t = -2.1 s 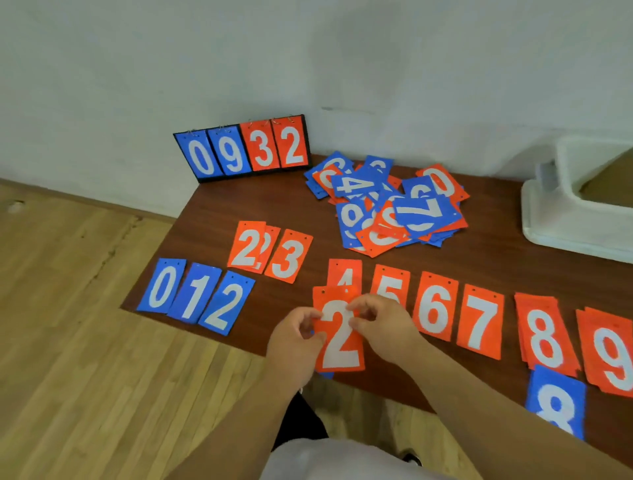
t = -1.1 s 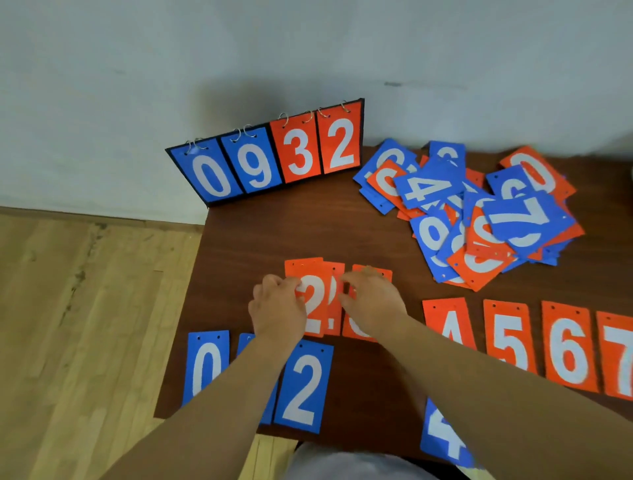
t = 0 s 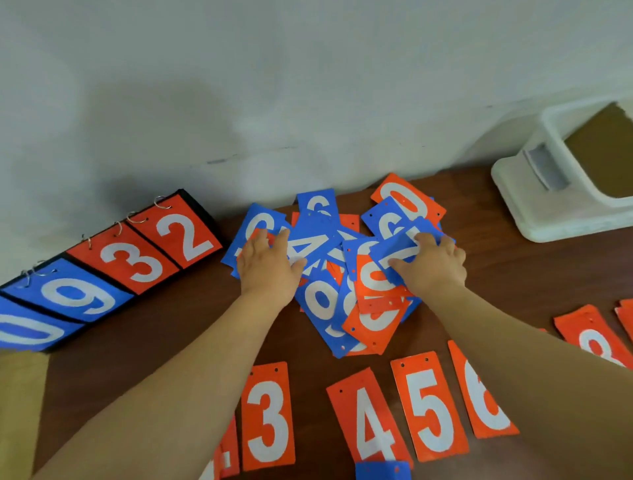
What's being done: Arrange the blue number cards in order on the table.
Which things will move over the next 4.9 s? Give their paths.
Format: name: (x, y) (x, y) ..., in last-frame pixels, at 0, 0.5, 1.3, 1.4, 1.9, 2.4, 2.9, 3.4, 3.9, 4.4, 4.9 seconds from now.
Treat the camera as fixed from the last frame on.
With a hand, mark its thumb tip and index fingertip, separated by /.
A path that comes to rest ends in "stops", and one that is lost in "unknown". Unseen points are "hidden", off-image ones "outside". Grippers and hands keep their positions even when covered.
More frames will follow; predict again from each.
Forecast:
blue number 4 card: (305, 247) (306, 243) (218, 346) (230, 372) outside outside outside outside outside stops
blue number 7 card: (408, 247) (417, 254) (411, 378) (393, 412) outside outside outside outside (580, 464) stops
blue number 6 card: (323, 311) (323, 311) (323, 311) (323, 311) (323, 311) (323, 311) (323, 311) (323, 311) (323, 311) (323, 311) (343, 336)
left hand: (301, 257)/(282, 227) (294, 264)/(288, 246) (214, 394)/(211, 357) (220, 423)/(215, 388) outside outside outside outside outside/(347, 461) (332, 357)/(297, 327) (334, 338)/(315, 306)
right hand: (389, 260)/(416, 236) (424, 265)/(448, 241) (465, 357)/(466, 345) (443, 381)/(442, 365) (438, 450)/(432, 444) outside (578, 477)/(573, 467) (588, 455)/(590, 422) (520, 449)/(512, 408) (372, 343)/(397, 333) (363, 329)/(406, 304)

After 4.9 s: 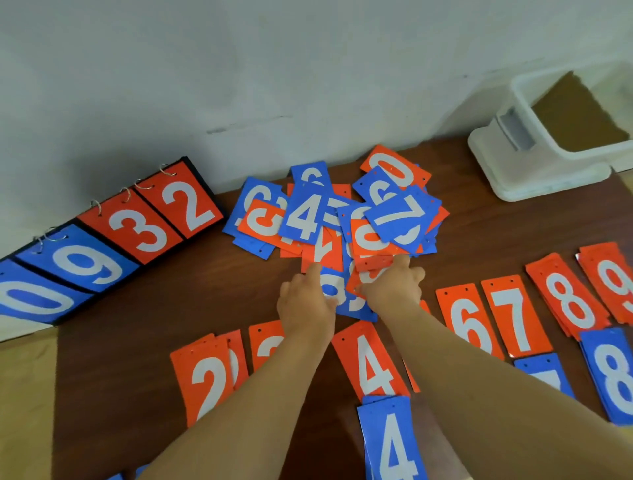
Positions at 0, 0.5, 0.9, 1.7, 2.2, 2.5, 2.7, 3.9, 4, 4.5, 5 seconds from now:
blue number 6 card: (341, 294) (295, 291) (276, 323) (540, 441) (457, 357) (438, 389) (458, 429) (484, 413) stops
red number 6 card: (371, 276) (379, 279) (408, 331) outside outside outside (336, 464) (416, 464) (418, 448) (486, 353) (468, 329)
left hand: (334, 294)/(316, 266) (281, 289)/(272, 267) (240, 340)/(239, 311) outside outside outside/(267, 479) outside/(305, 443) outside/(414, 470) outside/(416, 454) (490, 380)/(491, 355) (414, 382)/(391, 356)
right hand: (360, 286)/(397, 262) (396, 281)/(403, 275) (439, 322)/(429, 317) (625, 461)/(632, 440) (524, 381)/(535, 357) (489, 401)/(491, 349) (509, 436)/(505, 402) (509, 403)/(491, 378) (505, 402)/(494, 371) (506, 347)/(505, 330) (482, 320)/(476, 295)

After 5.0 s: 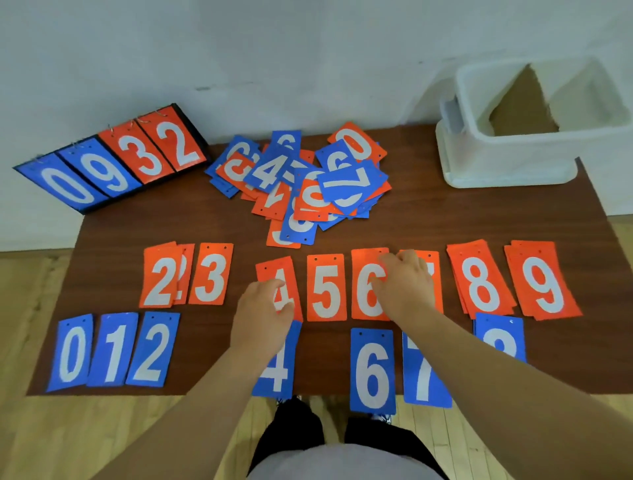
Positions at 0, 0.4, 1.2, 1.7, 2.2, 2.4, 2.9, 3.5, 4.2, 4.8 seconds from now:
blue number 4 card: (269, 168) (269, 168) (276, 166) (258, 164) (277, 211) (269, 258) (257, 297) (245, 316) (285, 345) (278, 344)
blue number 7 card: (350, 182) (350, 182) (357, 187) (386, 183) (415, 198) (383, 265) (371, 292) (330, 321) (425, 372) (429, 354)
left hand: (292, 298)/(283, 277) (234, 241)/(218, 223) (274, 183)/(264, 166) (251, 172)/(252, 161) (263, 229)/(269, 211) (253, 288)/(259, 268) (239, 333)/(238, 309) (216, 333)/(218, 313) (274, 358)/(272, 335) (281, 354)/(274, 337)
right hand: (376, 274)/(382, 255) (341, 229)/(353, 210) (363, 188)/(382, 173) (410, 190)/(410, 183) (453, 212)/(453, 192) (438, 252)/(433, 228) (414, 269)/(404, 246) (355, 295)/(343, 279) (443, 342)/(429, 333) (434, 332)/(440, 318)

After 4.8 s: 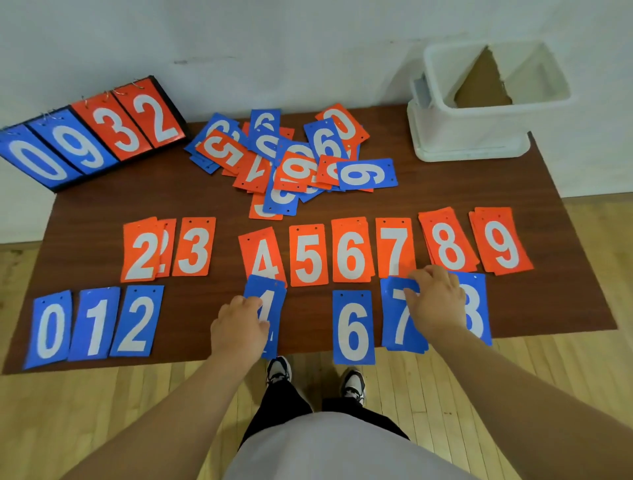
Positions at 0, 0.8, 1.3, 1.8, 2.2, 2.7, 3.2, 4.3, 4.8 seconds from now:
red number 6 card: (296, 167) (296, 167) (302, 174) (273, 175) (291, 229) (266, 272) (164, 280) (262, 308) (343, 247)
blue number 6 card: (366, 174) (366, 174) (367, 178) (381, 170) (356, 267) (302, 287) (261, 281) (351, 321) (355, 321)
left hand: (267, 317)/(260, 302) (282, 195)/(267, 179) (305, 176)/(304, 148) (262, 171)/(266, 161) (285, 232)/(287, 214) (275, 298)/(260, 275) (144, 287)/(149, 268) (253, 316)/(253, 297) (334, 255)/(335, 238)
right hand: (408, 289)/(413, 277) (373, 194)/(381, 179) (367, 184)/(376, 167) (397, 164)/(394, 159) (370, 232)/(353, 233) (332, 277)/(343, 259) (265, 283)/(260, 268) (357, 317)/(354, 292) (406, 307)/(405, 289)

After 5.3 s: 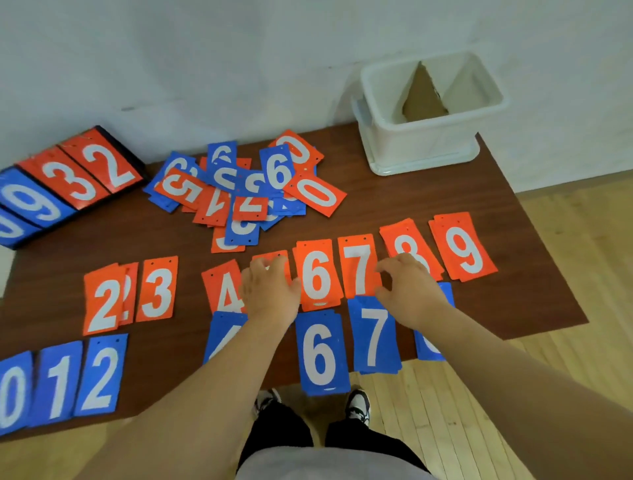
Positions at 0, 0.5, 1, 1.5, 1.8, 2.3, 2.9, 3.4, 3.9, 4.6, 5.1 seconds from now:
red number 5 card: (183, 188) (183, 188) (186, 188) (182, 190) (141, 190) (229, 291) (170, 320) (180, 287) (272, 281) stops
red number 0 card: (315, 193) (315, 193) (314, 193) (320, 196) (313, 190) (277, 272) (238, 272) (281, 278) (324, 286) (133, 310) (6, 317)
left hand: (297, 276)/(283, 257) (183, 242)/(160, 231) (190, 192)/(171, 174) (181, 191)/(169, 179) (118, 197)/(113, 183) (228, 309)/(215, 289) (148, 342)/(140, 318) (146, 304)/(155, 282) (257, 288)/(258, 277) (111, 327)/(109, 306) outside
right hand: (380, 285)/(377, 265) (312, 218)/(317, 197) (307, 207)/(321, 188) (307, 206)/(326, 189) (310, 188)/(312, 177) (280, 283)/(279, 271) (244, 276)/(239, 264) (287, 281)/(289, 264) (332, 284)/(334, 266) (165, 301)/(163, 282) (118, 308)/(132, 282)

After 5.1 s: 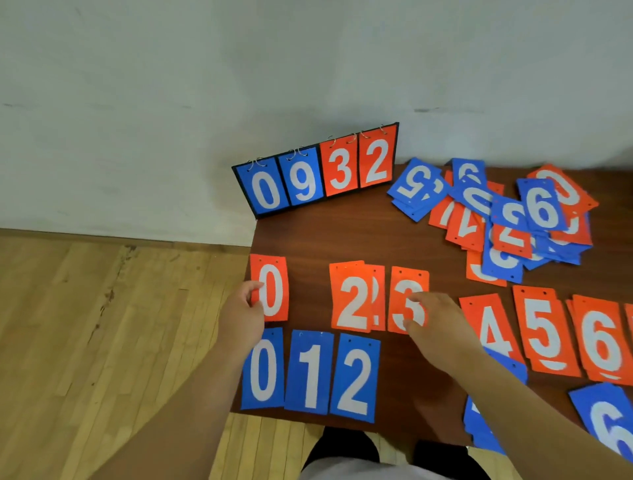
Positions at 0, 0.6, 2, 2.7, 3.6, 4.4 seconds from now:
red number 1 card: (466, 225) (466, 225) (469, 220) (564, 309) (342, 322) (307, 292)
blue number 6 card: (541, 205) (541, 205) (543, 206) (573, 245) (433, 307) (427, 323)
left hand: (257, 298)/(260, 281) (347, 301)/(335, 279) (481, 241)/(463, 217) (533, 327)/(543, 298) (326, 318)/(331, 302) (342, 306)/(340, 289)
right hand: (406, 319)/(411, 292) (451, 315)/(465, 284) (536, 221)/(555, 212) (584, 276)/(591, 259) (437, 337)/(442, 324) (433, 350)/(440, 334)

